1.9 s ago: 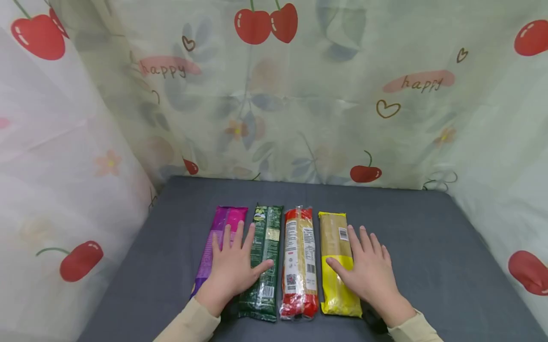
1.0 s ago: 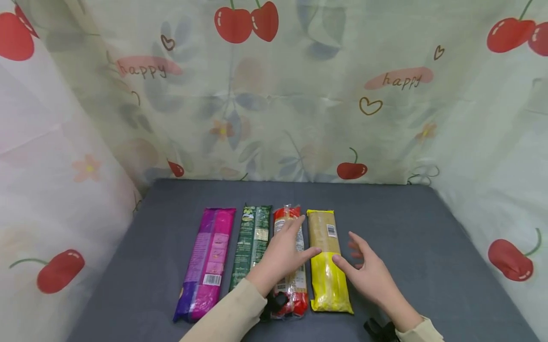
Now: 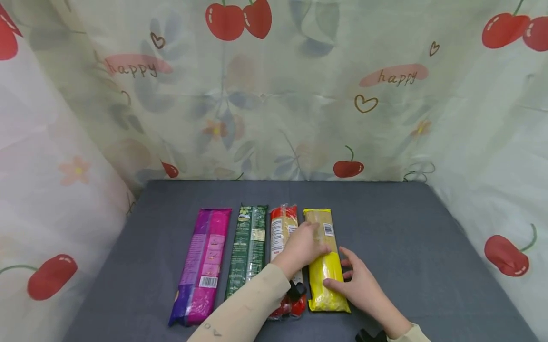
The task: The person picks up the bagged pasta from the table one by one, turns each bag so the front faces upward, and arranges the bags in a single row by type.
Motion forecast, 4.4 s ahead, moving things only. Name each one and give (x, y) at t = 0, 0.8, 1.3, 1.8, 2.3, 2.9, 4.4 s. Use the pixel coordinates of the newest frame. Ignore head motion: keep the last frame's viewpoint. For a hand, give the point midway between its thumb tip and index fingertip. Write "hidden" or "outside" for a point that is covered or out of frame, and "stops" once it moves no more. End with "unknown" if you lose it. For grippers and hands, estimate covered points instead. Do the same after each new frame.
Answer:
yellow pasta bag: (324, 259) (323, 259) (322, 257) (321, 248) (314, 232) (312, 241) (329, 241)
left hand: (323, 232) (323, 231) (321, 228) (316, 218) (307, 212) (300, 213) (316, 225)
right hand: (330, 259) (326, 263) (322, 259) (323, 252) (319, 249) (315, 248) (333, 240)

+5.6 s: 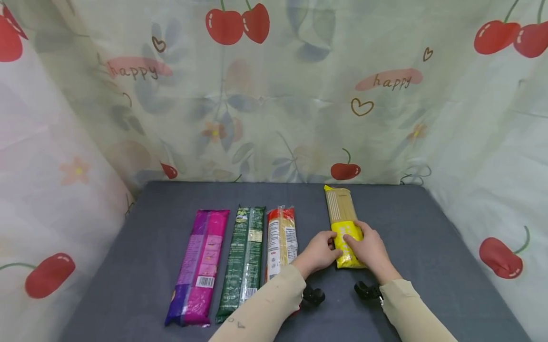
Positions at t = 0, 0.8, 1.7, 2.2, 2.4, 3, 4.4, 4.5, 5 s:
red pasta bag: (282, 259) (282, 259) (282, 259) (282, 259) (282, 259) (283, 264) (282, 259) (283, 257) (286, 247)
left hand: (337, 239) (293, 223) (282, 221) (282, 214) (281, 211) (280, 212) (275, 202) (275, 200) (274, 195)
right hand: (349, 225) (326, 231) (303, 249) (294, 262) (290, 269) (290, 273) (289, 273) (290, 271) (294, 261)

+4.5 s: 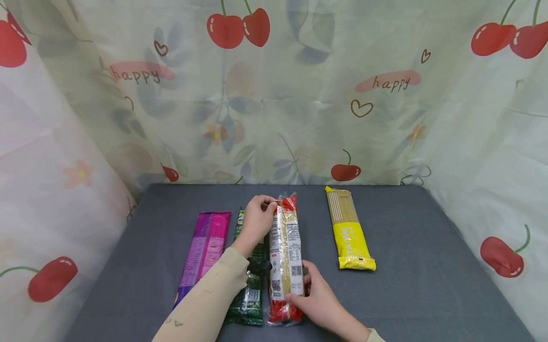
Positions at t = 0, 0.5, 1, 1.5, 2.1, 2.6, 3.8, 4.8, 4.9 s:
red pasta bag: (285, 257) (289, 248) (295, 234) (297, 232) (294, 233) (290, 234) (286, 242) (303, 230) (305, 229)
left hand: (276, 201) (275, 196) (280, 194) (277, 193) (273, 197) (268, 197) (271, 197) (289, 202) (292, 202)
right hand: (292, 272) (297, 262) (302, 251) (303, 251) (299, 254) (297, 253) (300, 252) (311, 241) (312, 240)

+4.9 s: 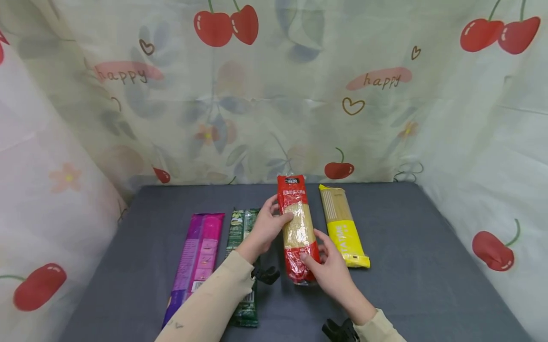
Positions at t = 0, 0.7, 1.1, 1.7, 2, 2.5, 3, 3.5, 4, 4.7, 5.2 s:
left hand: (285, 202) (293, 212) (293, 217) (279, 219) (264, 217) (247, 217) (247, 213) (247, 212) (246, 213) (238, 207) (234, 198)
right hand: (306, 239) (309, 236) (310, 238) (302, 238) (287, 243) (262, 262) (247, 283) (247, 286) (247, 287) (251, 283) (255, 269)

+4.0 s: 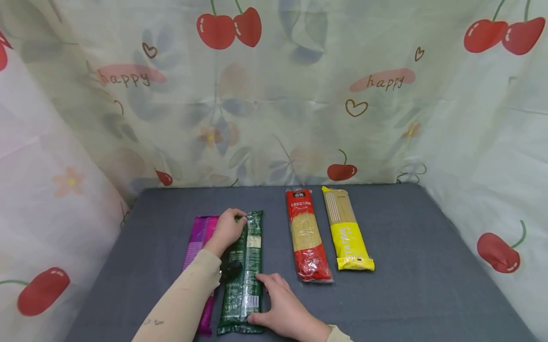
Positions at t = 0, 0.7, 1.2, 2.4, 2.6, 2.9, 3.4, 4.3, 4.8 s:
green pasta bag: (244, 271) (242, 269) (246, 258) (256, 238) (255, 234) (255, 232) (256, 234) (250, 242) (251, 246)
left hand: (249, 215) (241, 209) (237, 200) (239, 190) (237, 189) (234, 189) (233, 198) stops
right hand: (251, 291) (254, 287) (258, 272) (269, 253) (267, 255) (264, 255) (263, 257) (267, 249) (267, 256)

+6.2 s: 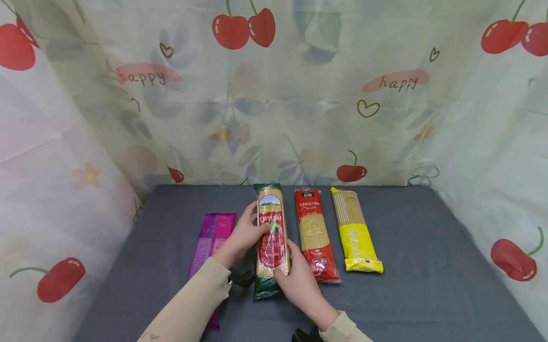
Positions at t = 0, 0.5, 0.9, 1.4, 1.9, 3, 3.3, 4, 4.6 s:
pink and purple pasta bag: (208, 269) (208, 269) (208, 269) (208, 269) (208, 269) (208, 269) (208, 269) (206, 271) (210, 254)
left hand: (265, 209) (267, 215) (268, 226) (263, 230) (232, 217) (225, 214) (224, 214) (222, 217) (219, 195)
right hand: (281, 249) (280, 248) (278, 253) (276, 255) (252, 265) (220, 300) (218, 299) (219, 299) (221, 290)

